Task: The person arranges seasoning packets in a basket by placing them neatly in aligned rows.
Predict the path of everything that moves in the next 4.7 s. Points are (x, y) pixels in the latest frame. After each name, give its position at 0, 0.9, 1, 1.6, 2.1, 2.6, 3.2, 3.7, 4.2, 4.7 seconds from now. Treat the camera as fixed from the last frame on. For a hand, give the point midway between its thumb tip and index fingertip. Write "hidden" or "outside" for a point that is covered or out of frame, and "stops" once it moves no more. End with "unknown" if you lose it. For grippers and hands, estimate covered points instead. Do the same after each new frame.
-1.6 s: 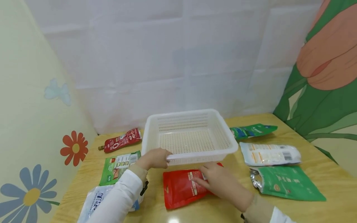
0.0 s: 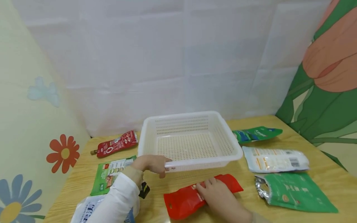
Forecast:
large red seasoning pouch: (201, 195) (212, 182) (218, 173) (247, 120) (235, 116) (222, 122) (219, 124) (217, 126) (213, 126) (213, 126)
right hand: (209, 197) (226, 192) (228, 183) (246, 122) (238, 119) (227, 126) (225, 129) (224, 130) (222, 132) (220, 132)

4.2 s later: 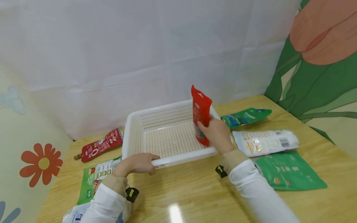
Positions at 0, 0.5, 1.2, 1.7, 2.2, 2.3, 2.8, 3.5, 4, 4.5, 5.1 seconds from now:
green salt pouch with blue stripe: (246, 117) (246, 117) (246, 117) (246, 117) (246, 117) (246, 117) (238, 122) (237, 120) (236, 118) stops
right hand: (210, 121) (209, 122) (208, 118) (209, 116) (244, 109) (248, 111) (245, 129) (243, 123) stops

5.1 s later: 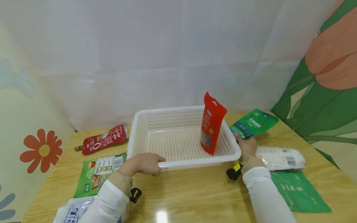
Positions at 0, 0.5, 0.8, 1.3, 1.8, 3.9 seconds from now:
green salt pouch with blue stripe: (254, 124) (259, 124) (268, 126) (278, 130) (286, 140) (274, 149)
right hand: (248, 135) (254, 135) (261, 134) (270, 138) (279, 151) (265, 156)

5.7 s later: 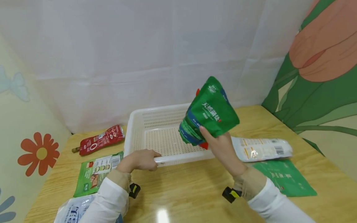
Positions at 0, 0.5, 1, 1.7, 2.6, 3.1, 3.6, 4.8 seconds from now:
green salt pouch with blue stripe: (208, 115) (190, 117) (183, 123) (183, 127) (185, 126) (188, 125) (189, 124) (190, 124)
right hand: (210, 123) (198, 124) (193, 129) (196, 137) (196, 143) (198, 142) (200, 140) (202, 142)

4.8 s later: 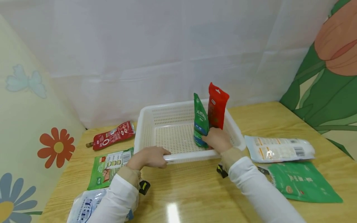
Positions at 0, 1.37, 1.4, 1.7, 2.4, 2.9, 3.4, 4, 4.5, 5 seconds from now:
left hand: (174, 164) (172, 166) (173, 166) (173, 166) (173, 165) (173, 166) (173, 166) (174, 164) (173, 161) (159, 163)
right hand: (213, 140) (214, 139) (214, 139) (213, 139) (217, 141) (219, 148) (216, 152) (216, 153) stops

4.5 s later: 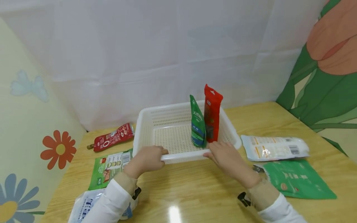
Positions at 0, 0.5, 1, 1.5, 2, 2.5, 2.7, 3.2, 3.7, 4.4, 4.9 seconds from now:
white and blue salt pouch: (96, 206) (96, 206) (96, 206) (105, 206) (103, 205) (107, 205) (111, 207) (117, 222) outside (157, 214) (177, 180)
left hand: (171, 161) (156, 162) (136, 197) (133, 203) (134, 203) (140, 202) (145, 206) (158, 216) (179, 219) (189, 217) (177, 200)
right hand: (214, 154) (213, 154) (214, 154) (214, 154) (214, 154) (214, 155) (214, 155) (212, 152) (189, 205) (191, 209) (204, 188)

